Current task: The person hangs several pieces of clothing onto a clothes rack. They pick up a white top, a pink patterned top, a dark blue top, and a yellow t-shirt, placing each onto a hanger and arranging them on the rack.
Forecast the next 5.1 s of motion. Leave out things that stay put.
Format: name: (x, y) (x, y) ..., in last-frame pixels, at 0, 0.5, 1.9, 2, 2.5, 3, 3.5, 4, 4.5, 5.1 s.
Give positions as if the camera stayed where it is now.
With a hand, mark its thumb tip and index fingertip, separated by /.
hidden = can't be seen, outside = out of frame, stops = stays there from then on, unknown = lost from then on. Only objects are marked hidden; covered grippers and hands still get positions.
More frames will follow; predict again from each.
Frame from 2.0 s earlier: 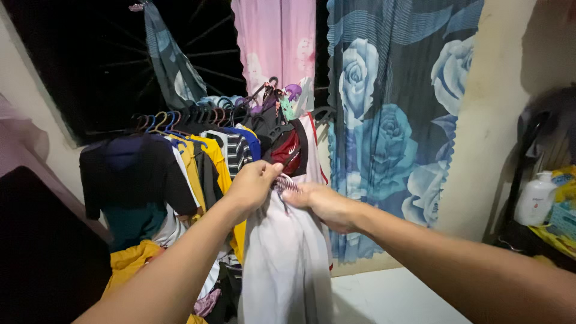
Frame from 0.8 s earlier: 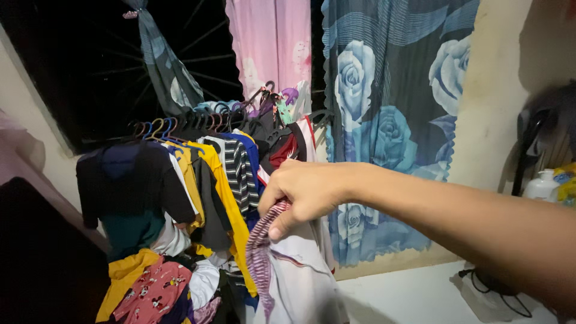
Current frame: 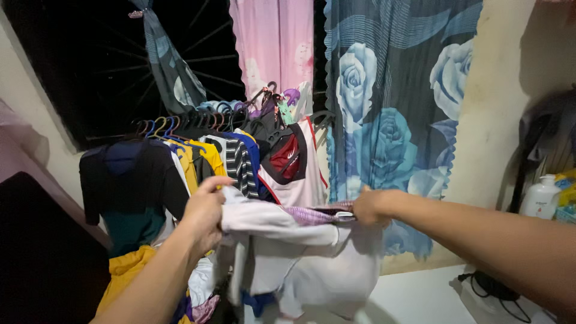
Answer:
white drawstring shorts with purple waistband: (301, 257) (303, 261) (318, 271) (319, 259) (334, 273) (333, 282) (395, 295) (412, 301) (399, 304) (367, 320)
black plastic hanger: hidden hidden hidden hidden hidden hidden hidden outside outside (377, 192)
left hand: (226, 198)/(233, 183) (272, 248)/(255, 244) (243, 242)/(247, 216) (266, 240)/(258, 209) (286, 226)/(279, 207) (344, 232)/(334, 215) (378, 247)/(367, 235) (394, 259)/(380, 242) (383, 261)/(368, 243) (373, 243)/(343, 245)
right hand: (370, 224)/(356, 219) (308, 171)/(298, 168) (379, 207)/(358, 185) (377, 210)/(364, 191) (405, 224)/(383, 210) (490, 302)/(471, 293) outside outside outside (362, 209)/(375, 177)

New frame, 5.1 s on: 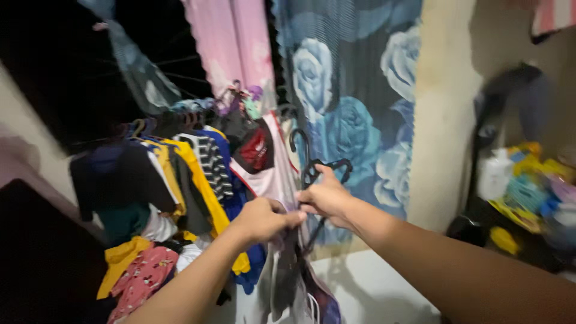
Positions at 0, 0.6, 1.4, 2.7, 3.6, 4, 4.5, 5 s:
white drawstring shorts with purple waistband: (292, 283) (253, 275) (195, 277) (211, 243) (229, 265) (252, 266) (254, 251) (247, 246)
black plastic hanger: (315, 180) (258, 170) (283, 163) (234, 93) (230, 190) (229, 180) (230, 162) (209, 164)
left hand: (299, 221)/(280, 226) (241, 216)/(231, 216) (157, 205)/(156, 197) (178, 145)/(175, 144) (101, 247)/(113, 228) (138, 222)/(150, 214) (151, 189)/(149, 186) (145, 205)/(144, 199)
right hand: (299, 195)/(317, 166) (286, 176)/(282, 143) (317, 164)/(314, 160) (232, 137)/(240, 126) (272, 194)/(258, 182) (267, 183)/(248, 163) (255, 163)/(239, 144) (244, 159)/(225, 150)

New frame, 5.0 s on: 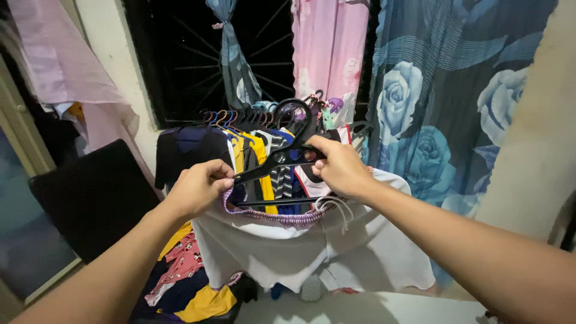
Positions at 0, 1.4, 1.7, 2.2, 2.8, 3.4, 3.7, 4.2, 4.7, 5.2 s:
white drawstring shorts with purple waistband: (306, 243) (267, 248) (265, 249) (261, 244) (262, 244) (253, 255) (253, 252) (260, 215) (237, 198) (199, 155)
black plastic hanger: (290, 162) (259, 160) (260, 162) (264, 156) (260, 152) (232, 166) (216, 164) (221, 150) (200, 124) (177, 90)
left hand: (231, 184)/(230, 178) (232, 174)/(234, 177) (234, 174)/(236, 173) (240, 168)/(239, 164) (234, 163)/(231, 165) (214, 177)/(215, 186) (205, 178)/(207, 183) (198, 163)/(202, 157) (185, 150)/(189, 145) (161, 132)/(165, 130)
right hand: (322, 164)/(308, 153) (317, 167)/(318, 163) (318, 174)/(319, 166) (320, 160)/(317, 162) (314, 159)/(309, 156) (302, 183)/(303, 179) (300, 184)/(298, 185) (290, 171)/(292, 165) (259, 144)/(264, 140) (221, 108)/(226, 112)

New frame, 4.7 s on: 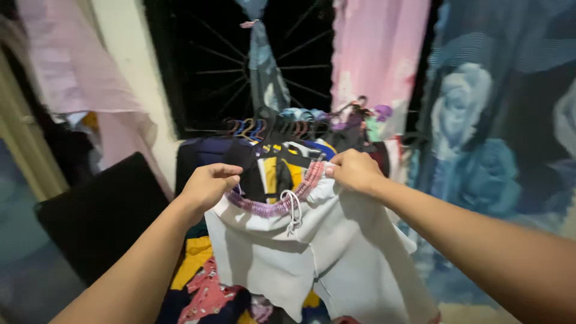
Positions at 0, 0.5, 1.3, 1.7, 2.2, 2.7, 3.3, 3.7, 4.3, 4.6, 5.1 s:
white drawstring shorts with purple waistband: (306, 243) (245, 180) (239, 169) (239, 183) (243, 183) (240, 179) (242, 181) (242, 181) (232, 169) stops
black plastic hanger: (270, 153) (226, 107) (220, 121) (226, 137) (225, 137) (224, 133) (219, 132) stops
pink Mickey Mouse print shorts: (207, 293) (207, 293) (207, 293) (207, 293) (207, 293) (207, 293) (207, 293) (207, 293) (207, 293) (207, 293) (232, 276)
left hand: (237, 180)/(240, 172) (201, 152)/(204, 149) (205, 148)/(210, 146) (214, 143)/(218, 141) (225, 147)/(227, 146) (226, 151)/(229, 151) (225, 153)/(227, 152) (222, 159)/(225, 160) (205, 189)/(210, 189) (198, 222)/(199, 225) (197, 230)/(199, 232)
right hand: (328, 172)/(331, 165) (267, 123)/(271, 127) (248, 131)/(255, 139) (252, 147)/(262, 152) (250, 148)/(260, 152) (243, 145)/(248, 137) (237, 151)/(240, 143) (232, 152)/(225, 148) (221, 181)/(213, 181) (228, 235)/(224, 238) (266, 277)/(267, 278)

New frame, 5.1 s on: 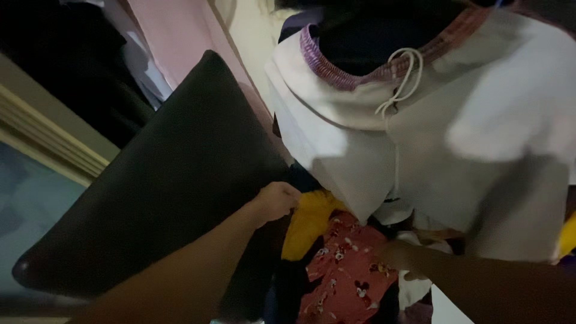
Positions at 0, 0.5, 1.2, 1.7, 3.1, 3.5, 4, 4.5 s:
pink Mickey Mouse print shorts: (347, 274) (329, 290) outside hidden hidden hidden hidden hidden
left hand: (296, 201)/(297, 199) (311, 213)/(304, 225) (409, 193)/(414, 198) outside unknown
right hand: (390, 265)/(389, 264) (331, 251)/(332, 254) outside/(527, 294) unknown

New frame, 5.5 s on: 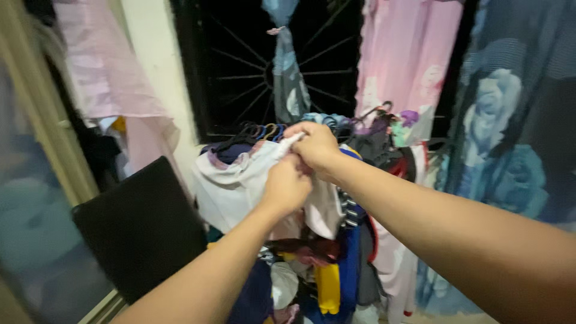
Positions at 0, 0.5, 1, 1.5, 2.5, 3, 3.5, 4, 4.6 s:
pink Mickey Mouse print shorts: (311, 216) (322, 208) (333, 241) (314, 248) (332, 221) (329, 233) (331, 268) (380, 318) outside
left hand: (305, 176)/(305, 168) (290, 204)/(281, 203) (275, 191)/(268, 196) (281, 206)/(287, 191) (291, 176)/(290, 174) (293, 205)/(295, 188) (293, 233)/(298, 220) (338, 262)/(349, 258) outside/(484, 306)
right hand: (294, 144)/(286, 136) (348, 149)/(357, 144) (373, 199)/(368, 200) (333, 190)/(316, 195) (395, 213)/(392, 206) (387, 208)/(377, 195) (378, 257)/(384, 238) outside/(434, 316) outside

